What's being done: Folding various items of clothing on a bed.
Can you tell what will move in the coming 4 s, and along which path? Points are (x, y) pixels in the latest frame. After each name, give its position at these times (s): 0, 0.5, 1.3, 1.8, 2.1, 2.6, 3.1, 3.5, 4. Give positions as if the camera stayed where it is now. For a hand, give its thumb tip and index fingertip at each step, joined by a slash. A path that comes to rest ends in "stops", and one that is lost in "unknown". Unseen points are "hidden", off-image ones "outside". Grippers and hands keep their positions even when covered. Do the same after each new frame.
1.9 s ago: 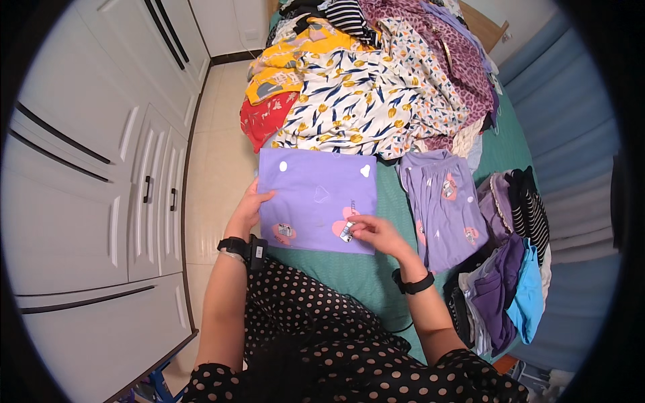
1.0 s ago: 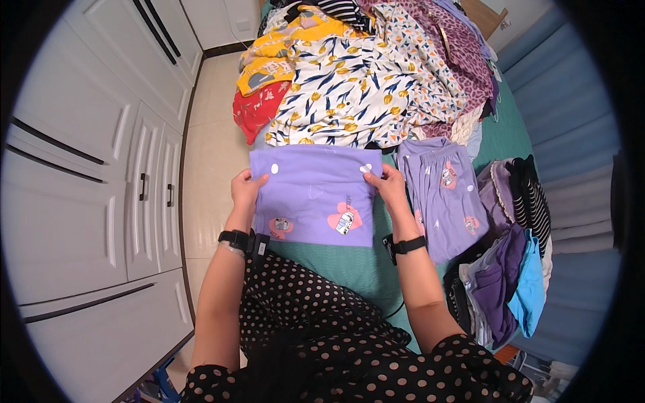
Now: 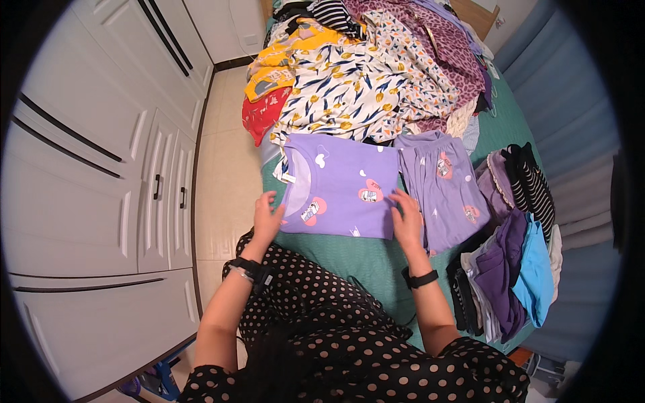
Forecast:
purple cartoon-print T-shirt: (339, 186) (339, 186) (398, 182) (434, 187) stops
left hand: (279, 204)/(275, 195) (302, 202)/(283, 191) (380, 145)/(381, 127) (355, 172)/(349, 149) (341, 213)/(345, 184) (332, 171)/(334, 154) (327, 153)/(308, 116) (331, 148)/(308, 121) (334, 149)/(310, 121)
right hand: (395, 210)/(391, 198) (391, 190)/(399, 181) (473, 195)/(471, 186) (465, 199)/(493, 189) (433, 192)/(450, 175) (440, 210)/(444, 200) (428, 15)/(429, 15) (422, 1)/(424, 1) (425, 12)/(424, 13)

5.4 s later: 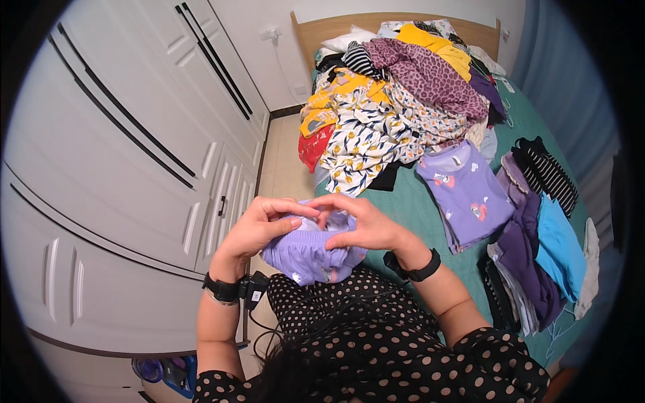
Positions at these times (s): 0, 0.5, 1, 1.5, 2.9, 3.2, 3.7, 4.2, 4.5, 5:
purple cartoon-print shorts: (312, 250) (323, 206) (315, 174) (312, 205) (297, 212) (291, 212) (294, 216) (274, 162) (261, 151) (318, 205)
left hand: (303, 226)/(315, 215) (252, 220)/(245, 218) (253, 199)/(253, 170) (195, 187)/(198, 183) (186, 208)/(181, 208) (175, 213)/(159, 193) (173, 206)/(177, 195) (214, 144)/(217, 129) (220, 136)/(219, 125) (273, 154)/(273, 137)
right hand: (327, 240)/(311, 205) (355, 146)/(349, 132) (280, 117)/(289, 105) (365, 125)/(368, 108) (351, 106)/(341, 90) (369, 127)/(361, 106) (342, 116)/(324, 109) (268, 126)/(256, 116) (269, 177)/(245, 143) (309, 145)/(303, 127)

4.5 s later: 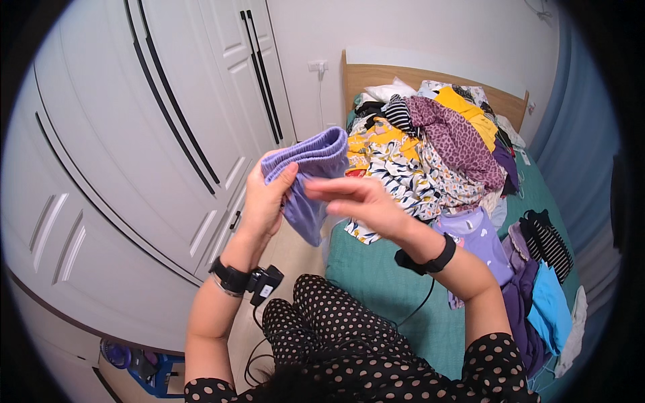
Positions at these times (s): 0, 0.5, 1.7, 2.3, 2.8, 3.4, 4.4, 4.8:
purple cartoon-print shorts: (307, 181) (341, 243) (380, 255) (378, 246) (376, 249) (424, 243) (463, 239) (466, 234)
left hand: (298, 159)/(292, 149) (330, 187)/(330, 172) (356, 296)/(363, 294) (354, 253)/(344, 245) (353, 253)/(347, 251) (392, 231)/(394, 226) (338, 272)/(341, 266) (342, 272)/(345, 268)
right hand: (333, 206)/(316, 172) (360, 187)/(356, 171) (402, 289)/(397, 275) (399, 249)/(407, 236) (399, 241)/(400, 239) (449, 242)/(447, 235) (471, 244)/(486, 239) (471, 242)/(482, 236)

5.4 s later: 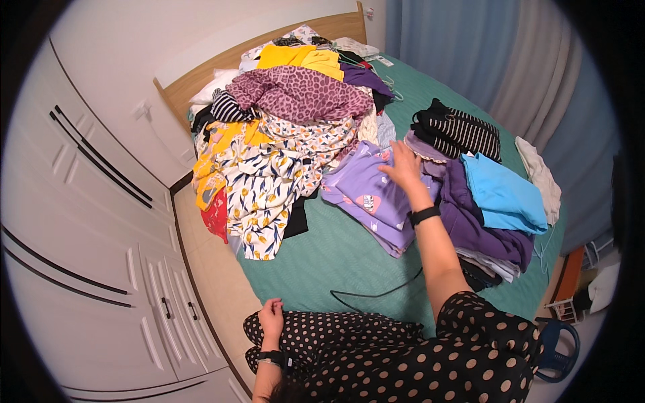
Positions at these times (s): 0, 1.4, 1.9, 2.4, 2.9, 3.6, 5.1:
white tulip-print shirt: (262, 194) (260, 188) (248, 228) (272, 262) (270, 271) (291, 250) (287, 263)
left hand: (277, 303)/(278, 298) (277, 304)/(279, 299) (275, 301)/(281, 298) (278, 302)/(277, 293) (282, 310)/(285, 294) (264, 276)/(260, 264) (256, 254)/(261, 248)
right hand: (380, 166)/(393, 139) (291, 171)/(291, 169) (296, 257)/(288, 260) (307, 302)/(297, 298) (305, 284)/(293, 275) (324, 225)/(317, 221) (302, 214)/(299, 217)

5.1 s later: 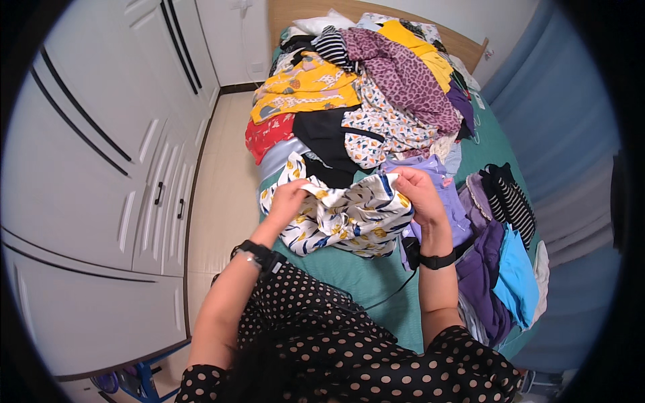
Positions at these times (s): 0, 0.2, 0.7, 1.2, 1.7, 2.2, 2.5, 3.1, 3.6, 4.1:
white tulip-print shirt: (338, 214) (329, 209) (313, 189) (261, 222) (360, 309) (318, 188) (320, 193) (320, 192) (320, 192) (326, 210)
left hand: (305, 188)/(313, 185) (273, 167)/(282, 174) (218, 129)/(227, 138) (91, 39)/(121, 41) (84, 25)/(116, 29) (268, 99)/(263, 109) (289, 143)/(290, 138) (299, 149)/(304, 141) (272, 208)/(267, 197) (265, 265)/(260, 253)
right hand: (394, 178)/(387, 179) (382, 198)/(375, 180) (388, 138)/(383, 140) (487, 51)/(479, 38) (533, 37)/(517, 43) (364, 93)/(369, 98) (331, 149)/(329, 146) (334, 176)/(329, 167) (367, 237)/(361, 223) (392, 307)/(382, 308)

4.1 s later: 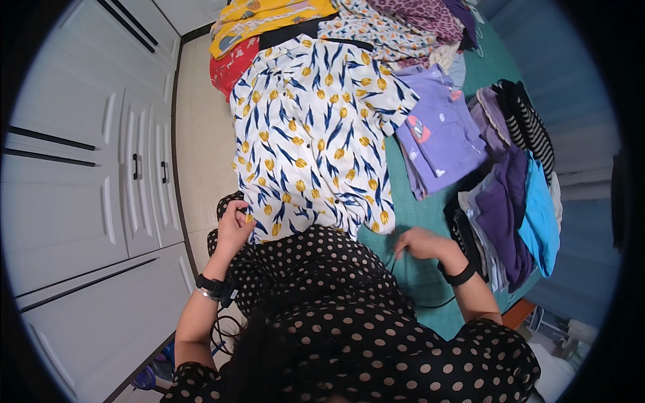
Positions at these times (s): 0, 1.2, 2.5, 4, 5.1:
white tulip-print shirt: (314, 141) (312, 154) (318, 164) (327, 170) (340, 131)
left hand: (254, 219)/(245, 206) (225, 239)/(225, 235) (375, 235)/(379, 221) (379, 243)/(389, 234) (325, 46)/(331, 40)
right hand: (406, 252)/(395, 252) (398, 192)/(393, 184) (418, 199)/(412, 203) (387, 240)/(382, 241) (376, 228)/(377, 214)

